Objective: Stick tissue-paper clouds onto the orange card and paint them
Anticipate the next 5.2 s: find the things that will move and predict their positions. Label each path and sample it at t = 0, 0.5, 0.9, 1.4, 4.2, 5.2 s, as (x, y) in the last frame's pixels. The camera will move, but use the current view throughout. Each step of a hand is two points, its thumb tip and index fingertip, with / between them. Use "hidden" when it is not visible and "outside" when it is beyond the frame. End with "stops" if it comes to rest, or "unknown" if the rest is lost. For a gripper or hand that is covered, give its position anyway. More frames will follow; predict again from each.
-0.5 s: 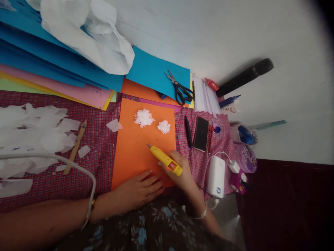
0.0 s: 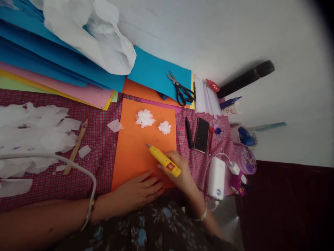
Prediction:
yellow hot glue gun: (165, 161) (166, 159) (168, 160) (164, 158) (175, 160) (169, 155)
left hand: (153, 198)/(163, 191) (153, 198)/(163, 192) (153, 198)/(163, 191) (154, 199)/(163, 192) (179, 184)/(168, 188) (179, 181)/(167, 181)
right hand: (159, 164)/(162, 160) (159, 163)/(165, 162) (160, 162)/(170, 165) (159, 162)/(165, 161) (209, 103)/(205, 105) (259, 240)/(237, 212)

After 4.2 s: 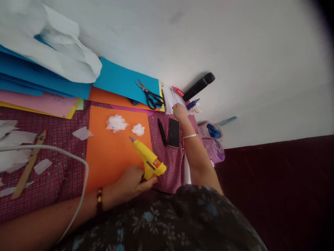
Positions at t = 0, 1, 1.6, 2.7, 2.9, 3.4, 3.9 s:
yellow hot glue gun: (149, 158) (142, 153) (145, 155) (142, 157) (151, 150) (145, 154) hidden
long translucent glue stick: hidden (181, 176) (184, 175) (196, 193) (205, 175) (200, 173) hidden
left hand: (155, 178)/(145, 185) (152, 175)/(142, 179) (150, 175)/(143, 179) unknown
right hand: (175, 106)/(173, 108) (212, 200)/(197, 185) (210, 193)/(197, 181) (138, 168)/(135, 161) (146, 160)/(143, 156) (140, 161)/(147, 160) unknown

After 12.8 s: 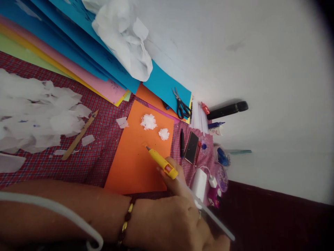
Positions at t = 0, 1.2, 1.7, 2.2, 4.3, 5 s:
yellow hot glue gun: (163, 164) (163, 158) (165, 158) (178, 158) hidden (214, 159)
long translucent glue stick: (206, 208) (203, 197) (203, 196) (220, 185) (205, 157) (204, 157)
right hand: (159, 167)/(162, 169) (157, 163)/(164, 166) (159, 163)/(165, 166) (170, 165)/(169, 163) (213, 154)/(215, 152) (201, 143)/(199, 145)

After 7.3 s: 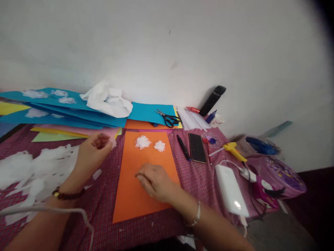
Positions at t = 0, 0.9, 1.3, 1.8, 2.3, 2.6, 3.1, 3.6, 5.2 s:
pointed wooden stick: hidden (127, 177) (185, 144) (176, 145) (157, 160) (155, 165) (150, 172) (150, 171) (173, 154)
small white tissue square: (112, 142) (120, 149) (122, 146) (115, 144) (94, 158) (80, 196) hidden hidden hidden
left hand: (114, 143)/(109, 142) (123, 147)/(119, 146) (125, 144)/(121, 143) (115, 141)/(110, 140) (96, 156)/(93, 157) (82, 195)/(86, 193) (83, 189)/(84, 189) (88, 178)/(82, 182) unknown
right hand: (138, 179)/(136, 181) (144, 195)/(130, 193) (194, 141)/(184, 143) (177, 144)/(171, 142) (157, 154)/(154, 163) (154, 157)/(153, 166) (149, 164)/(148, 173) (152, 161)/(150, 170) (174, 141)/(174, 150)

